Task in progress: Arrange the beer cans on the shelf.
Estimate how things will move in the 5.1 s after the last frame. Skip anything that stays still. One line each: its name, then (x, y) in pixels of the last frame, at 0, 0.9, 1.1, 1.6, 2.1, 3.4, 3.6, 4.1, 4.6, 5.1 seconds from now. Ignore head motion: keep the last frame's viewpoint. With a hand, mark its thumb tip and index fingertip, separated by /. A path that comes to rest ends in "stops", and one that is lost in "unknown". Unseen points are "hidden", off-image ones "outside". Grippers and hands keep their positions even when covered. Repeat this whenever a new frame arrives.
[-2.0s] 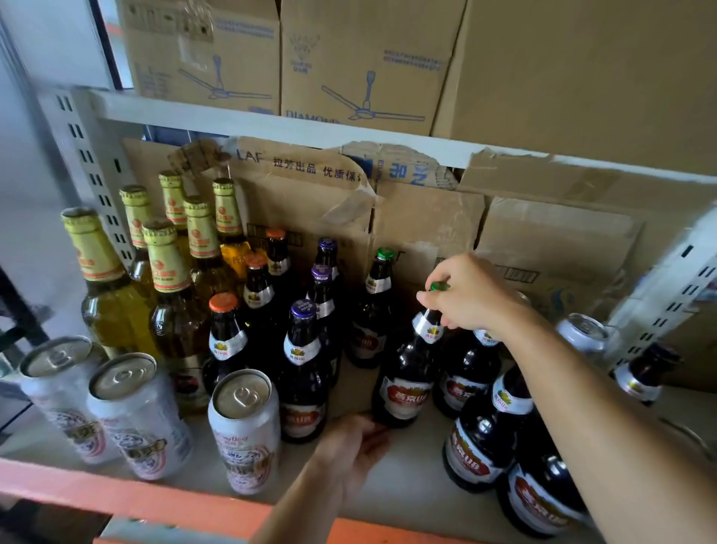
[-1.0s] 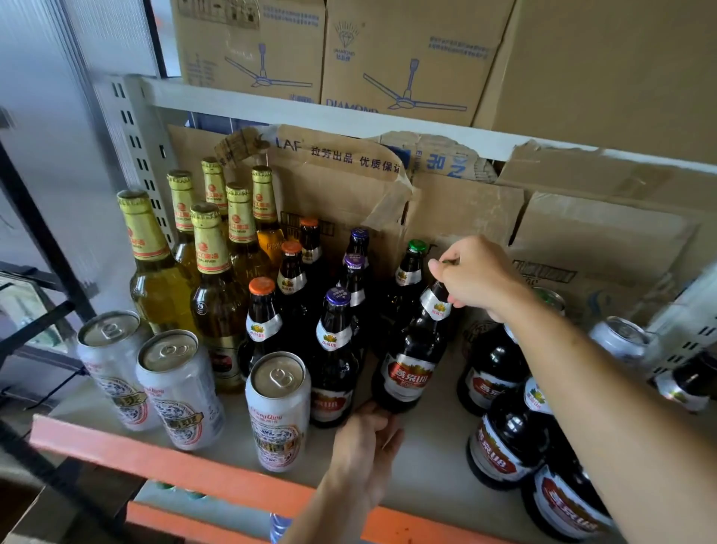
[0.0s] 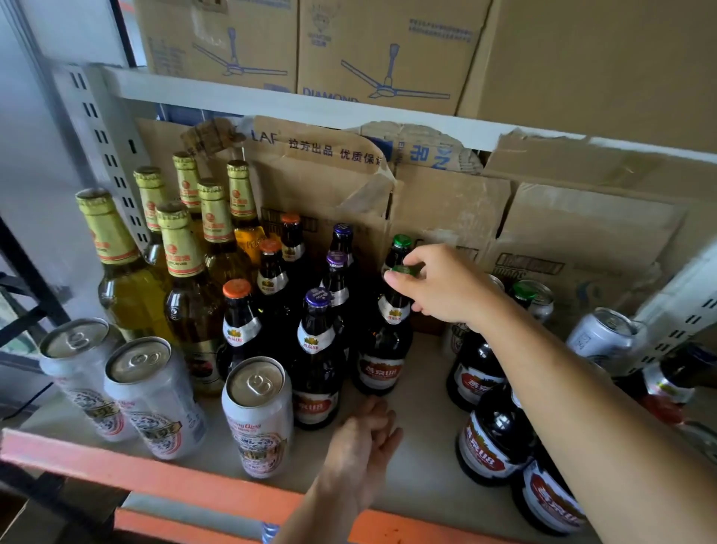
dark beer bottle with green cap: (479, 365) (493, 352) (480, 344) (448, 372) (398, 392) (375, 380) stops
dark beer bottle with red cap: (495, 435) (495, 435) (495, 435) (495, 435) (495, 435) (495, 435) (495, 435) (495, 435) (495, 435) (503, 418)
left hand: (386, 426)/(382, 396) (432, 423)/(441, 412) (426, 416)/(432, 408) (405, 456)/(413, 443) (368, 473)/(383, 466) (391, 472)/(403, 454) (415, 457)/(430, 448) (448, 455)/(459, 449) (446, 461)/(455, 460) (450, 467)/(460, 470)
right hand: (384, 270)/(409, 272) (495, 298)/(498, 282) (495, 284)/(500, 273) (472, 286)/(485, 290) (411, 305)/(420, 296) (423, 301)/(424, 287) (498, 295)/(493, 284) (622, 318)/(598, 309) (552, 346)/(543, 328) (522, 364)/(580, 377)

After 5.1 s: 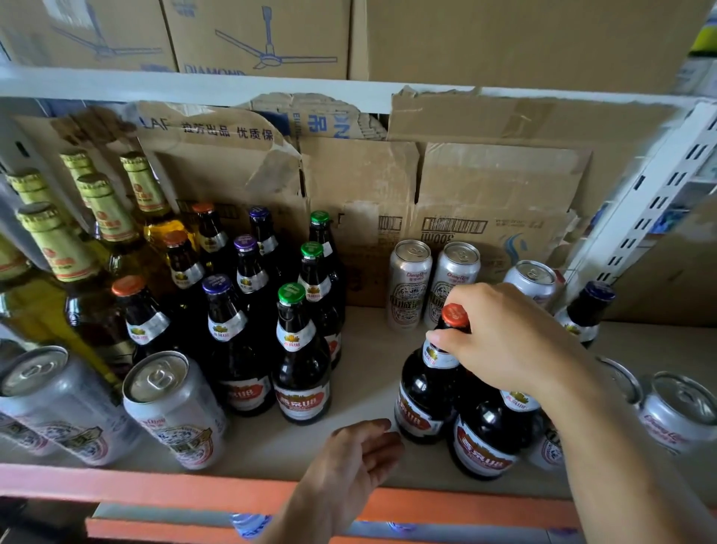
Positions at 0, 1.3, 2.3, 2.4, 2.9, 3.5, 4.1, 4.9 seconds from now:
dark beer bottle with red cap: (430, 379) (386, 321) (356, 277) stops
dark beer bottle with red cap: (495, 424) (495, 424) (495, 424) (495, 424) (495, 424) (495, 424) (503, 407) (443, 389)
left hand: (384, 432)/(396, 433) (379, 412)/(393, 395) (387, 367)/(372, 334) (385, 365)/(367, 333) (385, 362)/(367, 329) (402, 413)/(400, 378) (406, 446)/(420, 437) (346, 440)/(362, 440)
right hand: (423, 324)/(473, 329) (386, 244)/(403, 241) (364, 232)/(386, 225) (366, 232)/(387, 224) (369, 219)/(376, 210) (469, 268)/(468, 253) (508, 359)/(518, 338) (491, 323)/(494, 326)

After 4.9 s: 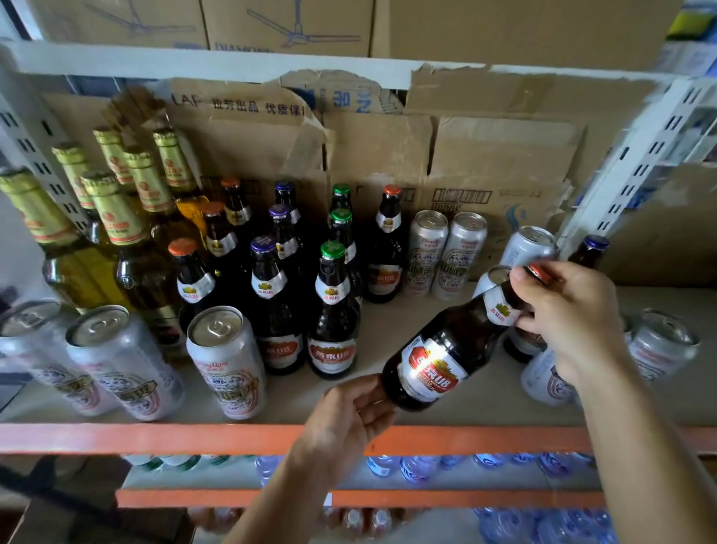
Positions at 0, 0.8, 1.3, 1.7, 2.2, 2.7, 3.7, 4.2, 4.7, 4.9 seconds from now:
dark beer bottle with red cap: (457, 342) (419, 306) (404, 280) (389, 279) stops
silver beer can: (491, 286) (491, 286) (491, 286) (491, 286) (491, 286) (491, 286) (491, 286) (491, 286) (491, 286) (501, 313)
left hand: (379, 384)/(393, 383) (379, 372)/(389, 353) (397, 348)/(398, 332) (400, 350)/(395, 330) (409, 354)/(405, 334) (423, 351)/(435, 343) (442, 363)/(454, 362) (444, 366)/(456, 365) (456, 367)/(468, 367) (454, 363)/(465, 363)
right hand: (508, 269)/(513, 269) (444, 221)/(443, 223) (414, 212)/(417, 212) (389, 223)/(394, 215) (394, 236)/(406, 206) (524, 250)/(522, 231) (568, 244)/(582, 251) (585, 234)/(603, 212) (537, 254)/(542, 238) (492, 289)/(505, 254)

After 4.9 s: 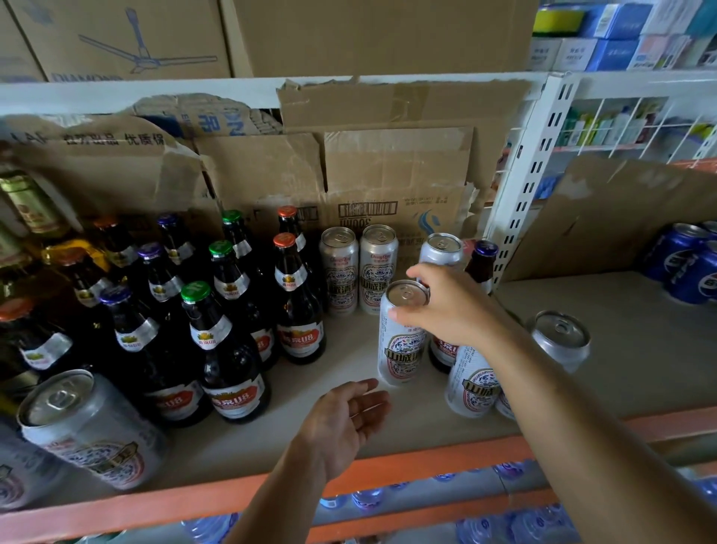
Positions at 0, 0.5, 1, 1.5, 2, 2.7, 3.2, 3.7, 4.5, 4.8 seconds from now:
dark beer bottle with blue cap: (463, 305) (463, 305) (463, 305) (463, 305) (463, 305) (459, 309) (451, 342) (383, 386) (297, 353) (291, 351)
silver beer can: (402, 333) (385, 309) (378, 279) stops
silver beer can: (474, 379) (474, 379) (474, 379) (474, 379) (465, 350) (387, 322) (384, 330) stops
left hand: (369, 389)/(382, 386) (342, 389)/(353, 385) (350, 373)/(363, 370) (497, 414)/(475, 361) (485, 393)/(456, 359) (404, 357)/(378, 338) (404, 402)/(412, 410) (338, 435)/(357, 448) (279, 430)/(293, 414) (278, 422)/(291, 414)
right hand: (388, 310)/(406, 269) (362, 289)/(387, 263) (399, 273)/(417, 245) (531, 300)/(539, 289) (519, 310)/(527, 292) (461, 253)/(475, 244) (477, 265)/(484, 264) (424, 278)/(414, 282) (298, 268)/(294, 264) (272, 276)/(273, 265)

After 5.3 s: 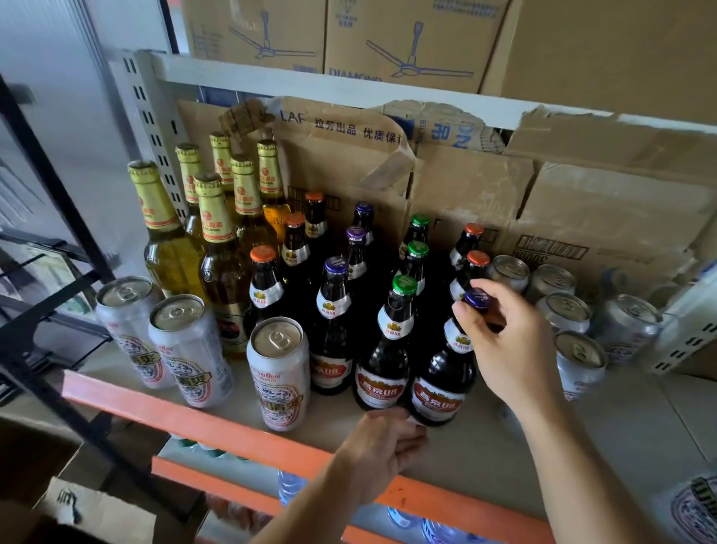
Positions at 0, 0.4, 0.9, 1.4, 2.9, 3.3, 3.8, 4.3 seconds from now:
silver beer can: (279, 374) (279, 374) (279, 374) (279, 376) (512, 444) (574, 458) (603, 456) (596, 460)
left hand: (417, 434)/(420, 422) (366, 426)/(383, 419) (264, 445)/(285, 442) (226, 447)/(246, 444) (440, 478)/(459, 498) (502, 495)/(523, 520) (542, 490)/(565, 516) (539, 483)/(553, 492)
right hand: (457, 303)/(466, 282) (439, 307)/(445, 282) (307, 343)/(312, 319) (246, 355)/(289, 309) (556, 411)/(562, 386) (633, 427)/(628, 394) (641, 430)/(651, 407) (613, 444)/(630, 406)

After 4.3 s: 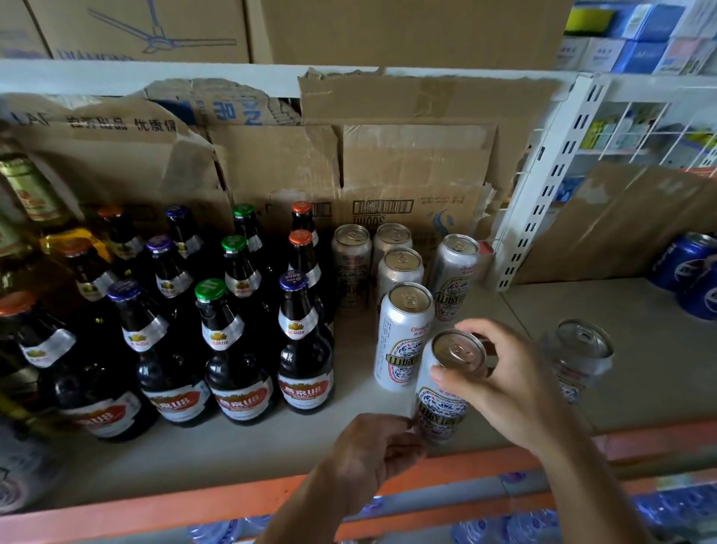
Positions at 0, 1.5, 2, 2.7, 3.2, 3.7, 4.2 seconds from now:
silver beer can: (402, 337) (462, 305) (491, 322) (482, 331) (471, 341) stops
silver beer can: (447, 389) (448, 389) (448, 389) (448, 389) (437, 374) (390, 331) (364, 314)
left hand: (409, 428)/(419, 432) (428, 370)/(447, 366) (407, 386)/(413, 376) (380, 405)/(392, 394) (390, 424)/(401, 427) (370, 405)/(390, 392) (376, 389)/(379, 366)
right hand: (434, 378)/(449, 337) (444, 282)/(499, 281) (469, 294)/(509, 296) (439, 308)/(439, 290) (425, 347)/(440, 318) (375, 268)/(390, 269) (342, 263)/(364, 265)

